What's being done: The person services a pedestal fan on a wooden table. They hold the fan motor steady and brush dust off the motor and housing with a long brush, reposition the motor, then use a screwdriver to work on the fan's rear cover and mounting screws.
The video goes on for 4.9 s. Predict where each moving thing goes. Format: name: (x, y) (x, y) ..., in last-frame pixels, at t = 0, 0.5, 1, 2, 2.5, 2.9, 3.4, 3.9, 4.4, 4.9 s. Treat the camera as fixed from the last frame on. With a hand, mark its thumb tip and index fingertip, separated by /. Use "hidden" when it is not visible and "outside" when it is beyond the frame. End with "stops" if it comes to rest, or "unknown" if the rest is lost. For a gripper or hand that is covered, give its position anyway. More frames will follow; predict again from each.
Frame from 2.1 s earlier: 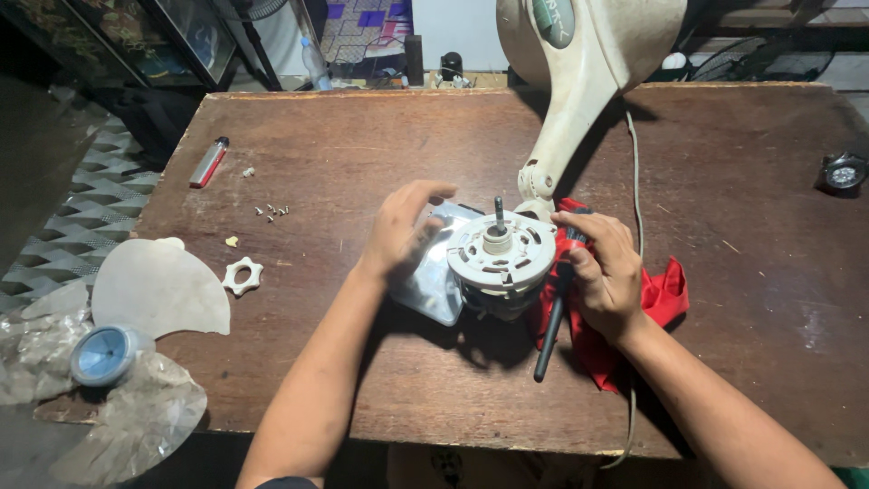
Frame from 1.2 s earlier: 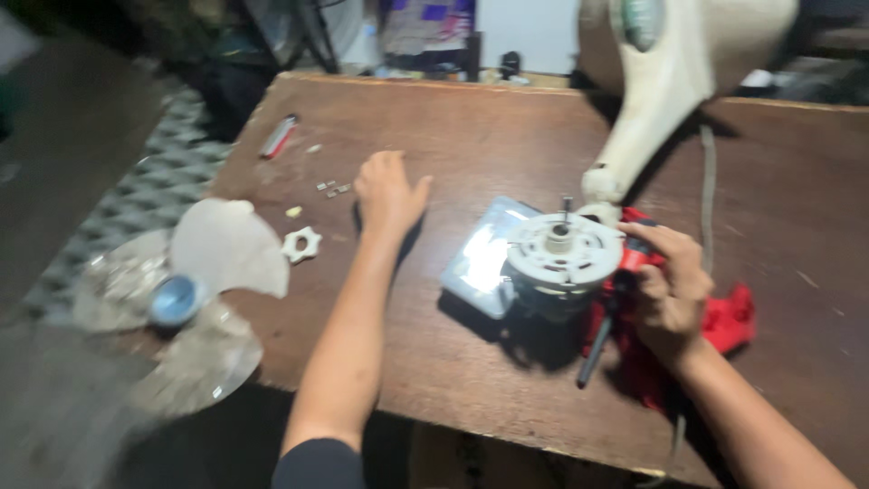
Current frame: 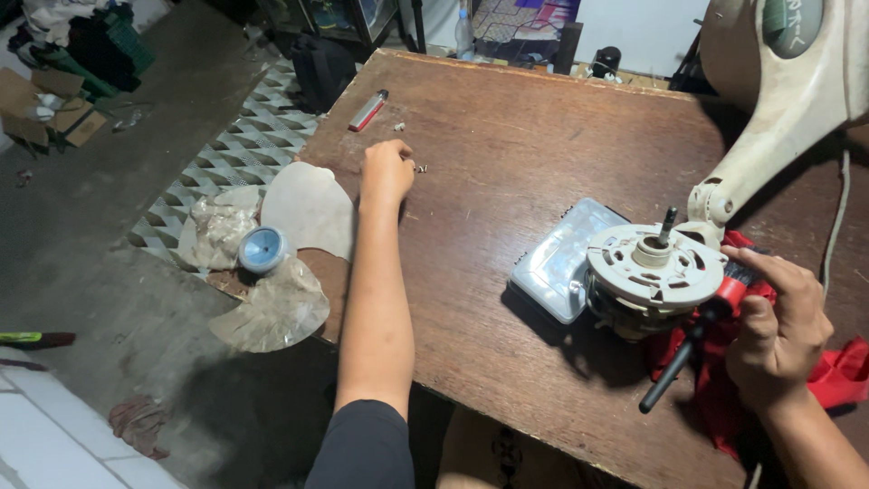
orange screwdriver with blue cap: hidden hidden (729, 380) (822, 261) (816, 220) (748, 202) (729, 208) (722, 202) (709, 173) (702, 171)
left hand: (414, 154)/(411, 144) (420, 140)/(418, 140) (532, 179)/(531, 172) (573, 199)/(582, 187) (590, 208)/(591, 197) (593, 203)/(585, 190) (595, 207)/(590, 191) (590, 209)/(589, 194) (587, 203)/(579, 189) (588, 205)/(578, 191)
right hand: (747, 293)/(748, 259) (799, 277)/(798, 239) (754, 317)/(761, 307) (824, 270)/(868, 266) (827, 226)/(866, 204) (751, 204)/(784, 182) (731, 214)/(764, 193) (717, 206)/(762, 175) (703, 180)/(804, 120) (673, 194)/(824, 129)

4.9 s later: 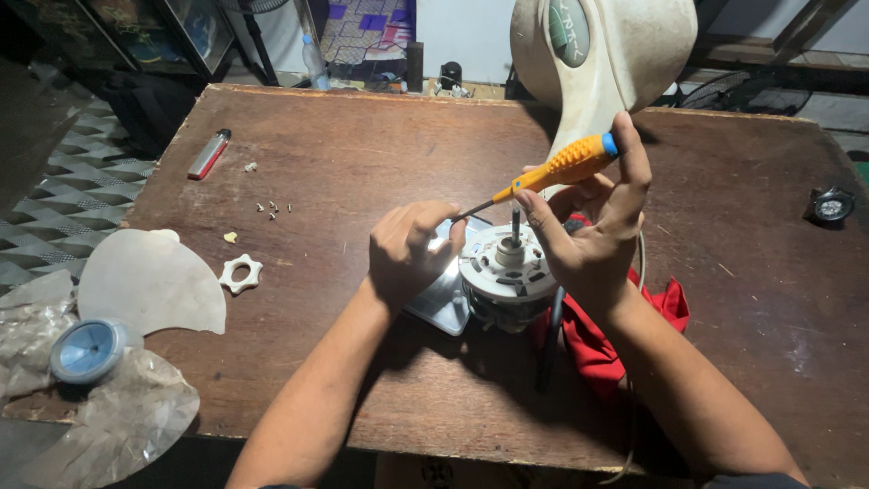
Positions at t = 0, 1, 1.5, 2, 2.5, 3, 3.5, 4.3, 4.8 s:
orange screwdriver with blue cap: (542, 177) (639, 142) (642, 140) (649, 138) (654, 138) (643, 143) (658, 142) (674, 176) (640, 213)
fan motor with round white cover: (511, 270) (508, 270) (511, 270) (515, 270) (517, 269) (512, 270) (526, 272) (541, 274) (539, 281)
small metal screw: (454, 219) (502, 205) (507, 204) (514, 205) (515, 209) (514, 218) (524, 218) (551, 255) (550, 285)
left hand: (460, 218)/(447, 208) (485, 304)/(491, 205) (493, 312)/(499, 210) (501, 318)/(507, 235) (507, 324)/(512, 234) (498, 317)/(506, 233) (513, 324)/(517, 236) (533, 328)/(516, 217) (528, 340)/(512, 228)
right hand: (527, 197)/(620, 129) (638, 155)/(744, 88) (643, 152)/(747, 80) (648, 154)/(755, 80) (655, 150)/(763, 77) (646, 150)/(747, 76) (661, 157)/(764, 76) (673, 186)/(769, 101) (633, 232)/(715, 137)

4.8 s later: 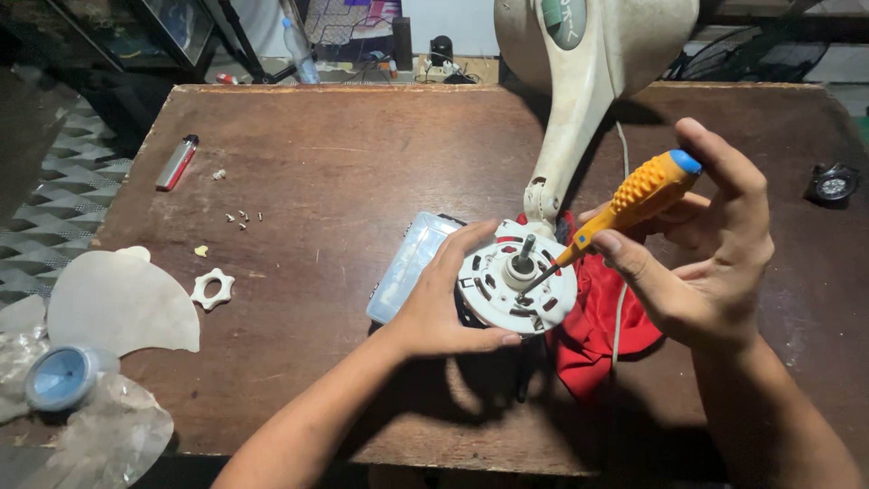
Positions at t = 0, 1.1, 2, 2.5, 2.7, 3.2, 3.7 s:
orange screwdriver with blue cap: (608, 220) (595, 228) (566, 230) (591, 177) (577, 186) (594, 162) (590, 172)
small metal screw: (521, 293) (511, 295) (509, 298) (505, 267) (516, 268) (512, 260) (504, 268)
left hand: (510, 341)/(491, 226) (514, 345)/(490, 229) (520, 338)/(492, 225) (511, 292)/(500, 209) (511, 293)/(504, 213) (493, 292)/(498, 215) (493, 289)/(502, 216)
right hand: (609, 234)/(692, 131) (593, 243)/(671, 149) (563, 256)/(609, 145) (582, 200)/(671, 83) (580, 201)/(650, 95) (592, 168)/(664, 65) (589, 185)/(662, 80)

